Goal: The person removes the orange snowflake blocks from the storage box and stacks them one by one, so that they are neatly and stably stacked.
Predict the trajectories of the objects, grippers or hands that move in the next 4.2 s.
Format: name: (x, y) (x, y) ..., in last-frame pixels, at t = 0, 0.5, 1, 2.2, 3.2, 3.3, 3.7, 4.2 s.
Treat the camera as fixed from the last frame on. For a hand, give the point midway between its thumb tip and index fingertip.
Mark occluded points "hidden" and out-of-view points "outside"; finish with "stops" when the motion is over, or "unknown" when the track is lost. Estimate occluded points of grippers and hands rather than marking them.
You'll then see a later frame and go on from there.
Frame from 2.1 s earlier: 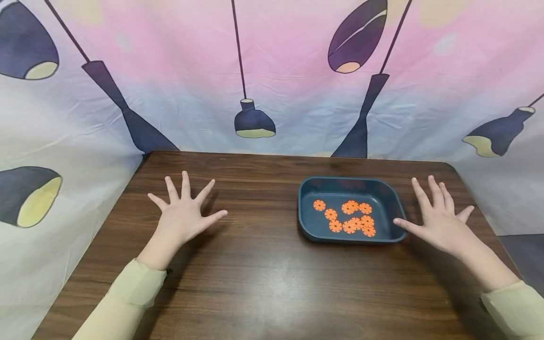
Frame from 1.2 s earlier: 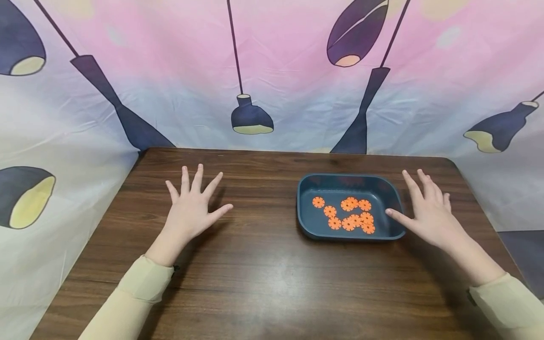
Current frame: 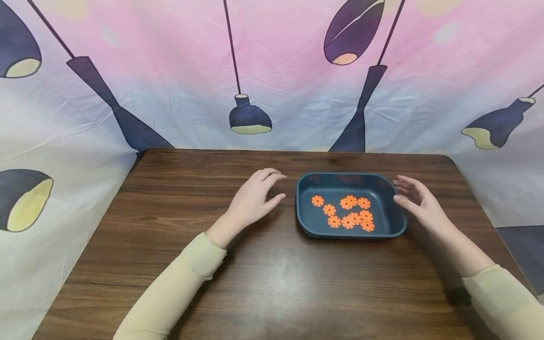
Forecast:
orange snowflake block: (317, 201) (317, 201) (317, 201) (319, 201) (319, 203) (318, 203) (315, 196) (311, 186)
left hand: (278, 186) (306, 192) (316, 196) (319, 203) (316, 208) (315, 207) (316, 202) (306, 183)
right hand: (391, 186) (387, 195) (389, 198) stops

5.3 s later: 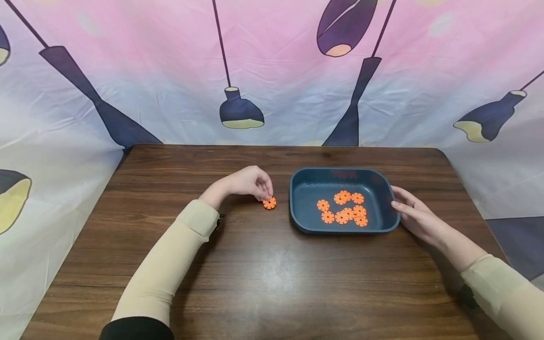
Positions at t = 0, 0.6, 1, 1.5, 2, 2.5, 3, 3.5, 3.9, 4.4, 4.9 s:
orange snowflake block: (323, 205) (323, 205) (323, 205) (323, 205) (323, 205) (323, 205) (323, 205) (324, 205) (323, 205) (324, 201) (313, 189)
left hand: (261, 197) (257, 201) (257, 198) (273, 184) (300, 180) (316, 192) (320, 201) (319, 206) (318, 206) (321, 197) (309, 185)

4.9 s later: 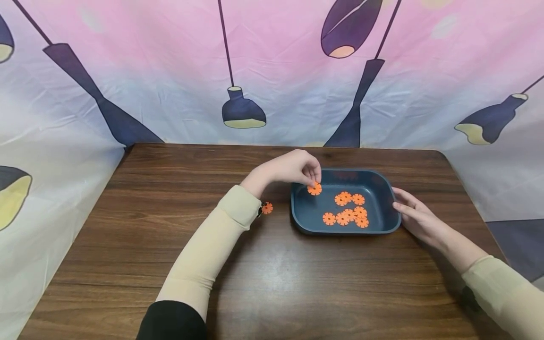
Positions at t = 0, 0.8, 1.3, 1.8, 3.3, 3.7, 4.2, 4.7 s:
orange snowflake block: (314, 189) (276, 192) (267, 203) stops
left hand: (310, 185) (270, 187) (260, 198) (259, 200) (276, 189) (298, 190) (320, 204) (328, 215)

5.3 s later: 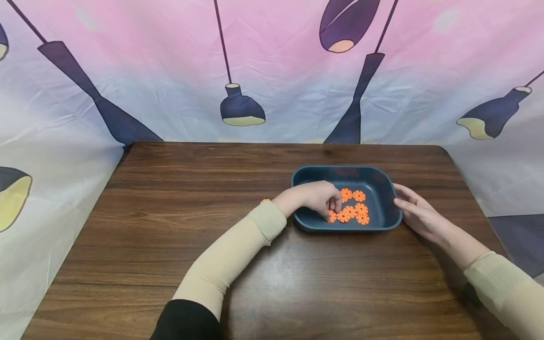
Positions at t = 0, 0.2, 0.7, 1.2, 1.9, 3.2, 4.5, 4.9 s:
orange snowflake block: (331, 216) (331, 216) (330, 215) (326, 205) (302, 190) (265, 203) stops
left hand: (328, 217) (328, 217) (327, 216) (324, 202) (296, 184) (258, 197) (264, 186) (284, 179)

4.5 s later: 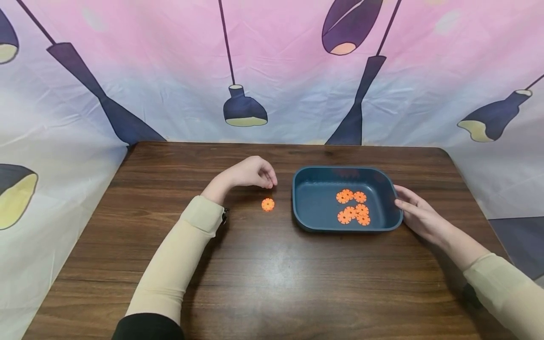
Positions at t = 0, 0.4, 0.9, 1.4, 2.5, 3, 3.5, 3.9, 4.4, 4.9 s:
orange snowflake block: (344, 217) (344, 217) (344, 217) (344, 217) (345, 218) (345, 217) (340, 208) (333, 203) (316, 194) (296, 187)
left hand: (266, 186) (286, 180) (315, 183) (334, 196) (340, 218) (340, 216) (336, 206) (329, 200) (311, 189) (289, 182)

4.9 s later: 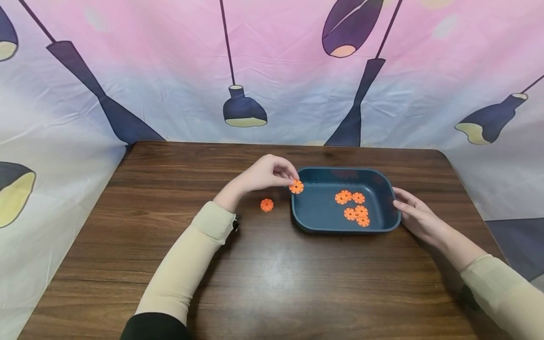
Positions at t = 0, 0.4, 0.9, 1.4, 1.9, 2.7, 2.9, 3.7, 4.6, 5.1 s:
orange snowflake block: (296, 187) (279, 189) (269, 199) (266, 202) (267, 204) (266, 204) (267, 204) (268, 205) (268, 205) hidden
left hand: (289, 183) (271, 185) (262, 193) (260, 197) (260, 197) (259, 199) (260, 198) (276, 183) (318, 184) (330, 191)

